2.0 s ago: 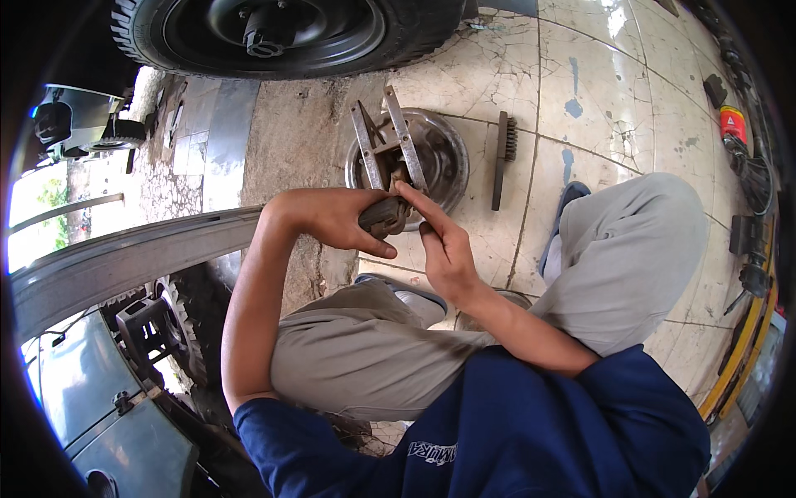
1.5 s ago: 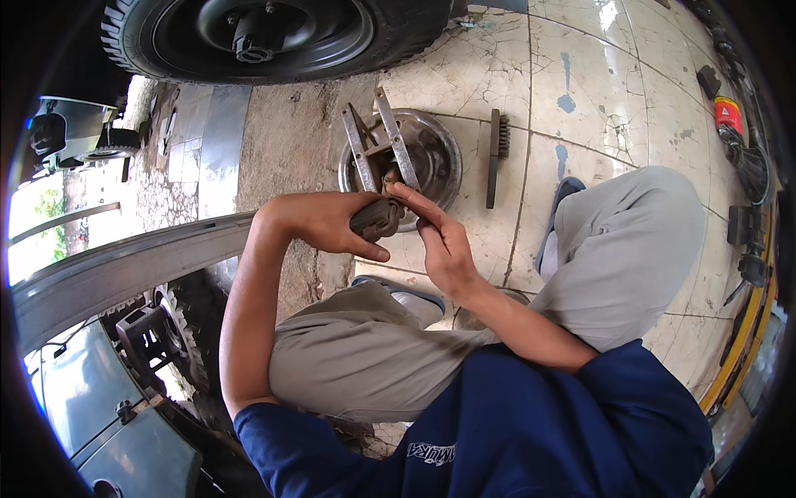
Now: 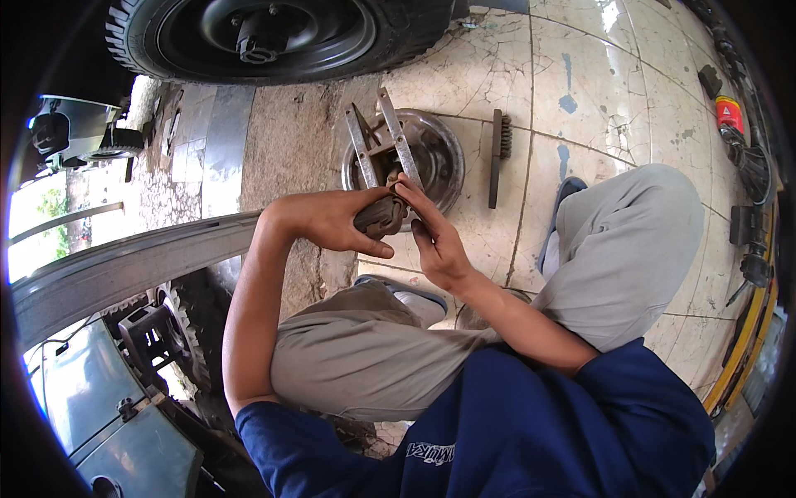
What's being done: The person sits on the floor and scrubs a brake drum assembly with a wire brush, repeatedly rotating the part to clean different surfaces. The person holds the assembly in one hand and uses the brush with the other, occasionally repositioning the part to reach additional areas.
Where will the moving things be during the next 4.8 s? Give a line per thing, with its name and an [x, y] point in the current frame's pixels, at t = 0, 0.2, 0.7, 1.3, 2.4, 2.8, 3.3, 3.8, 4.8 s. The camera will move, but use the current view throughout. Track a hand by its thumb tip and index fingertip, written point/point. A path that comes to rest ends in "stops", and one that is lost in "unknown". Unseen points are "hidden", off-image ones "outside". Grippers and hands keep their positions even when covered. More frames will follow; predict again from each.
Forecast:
folded brown sandpaper: [418, 225] [413, 227] [408, 228] [439, 201] hidden hidden hidden hidden [402, 236]
left hand: [391, 259]/[381, 191] [392, 260]/[382, 195] [388, 258]/[382, 200] [388, 262]/[381, 199] [302, 114]/[287, 110] [286, 127]/[277, 127] [291, 130]/[281, 129] [302, 140]/[290, 133] [378, 261]/[381, 208]
right hand: [418, 225]/[399, 187] [414, 230]/[397, 184] [411, 238]/[398, 185] [440, 207]/[435, 162] [437, 181]/[420, 153] [435, 162]/[411, 134] [464, 146]/[434, 128] [443, 91]/[417, 62] [410, 245]/[393, 194]

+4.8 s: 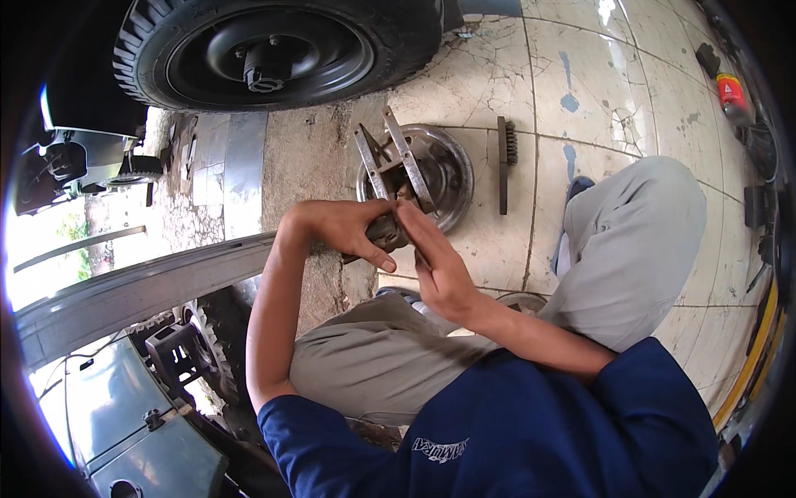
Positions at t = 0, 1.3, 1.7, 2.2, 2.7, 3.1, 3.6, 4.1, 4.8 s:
folded brown sandpaper: [414, 245] [426, 260] [419, 264] [414, 258] [424, 255] [438, 233] [427, 253] [429, 243] [431, 242]
left hand: [393, 269]/[396, 219] [398, 268]/[397, 217] [405, 267]/[409, 217] [399, 259]/[400, 210] [397, 255]/[401, 205] [403, 256]/[404, 204] [402, 263]/[397, 210] [400, 262]/[395, 208] [396, 268]/[396, 210]
right hand: [423, 253]/[403, 206] [427, 269]/[410, 233] [417, 280]/[400, 246] [407, 271]/[402, 235] [418, 258]/[415, 227] [438, 242]/[437, 210] [422, 256]/[417, 216] [424, 243]/[416, 202] [424, 243]/[410, 202]

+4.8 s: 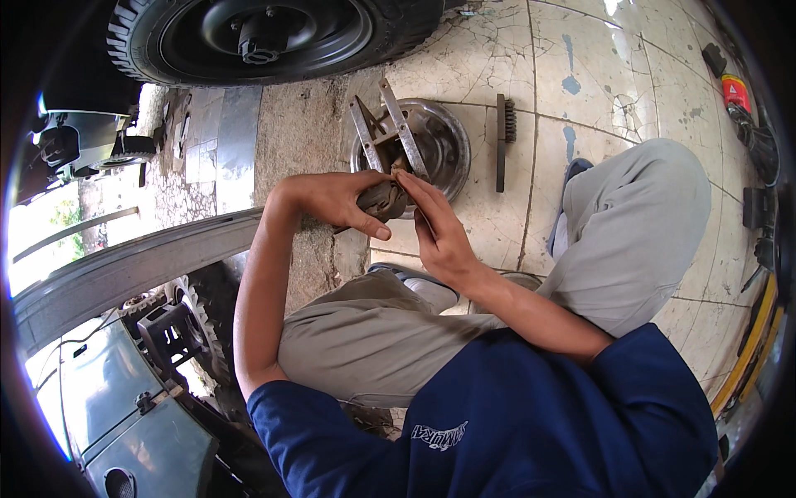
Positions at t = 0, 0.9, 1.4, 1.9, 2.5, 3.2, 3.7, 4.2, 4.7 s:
left hand: [385, 243]/[387, 185] [388, 241]/[392, 172] [392, 232]/[395, 175] [391, 230]/[395, 168] [392, 231]/[391, 178] stops

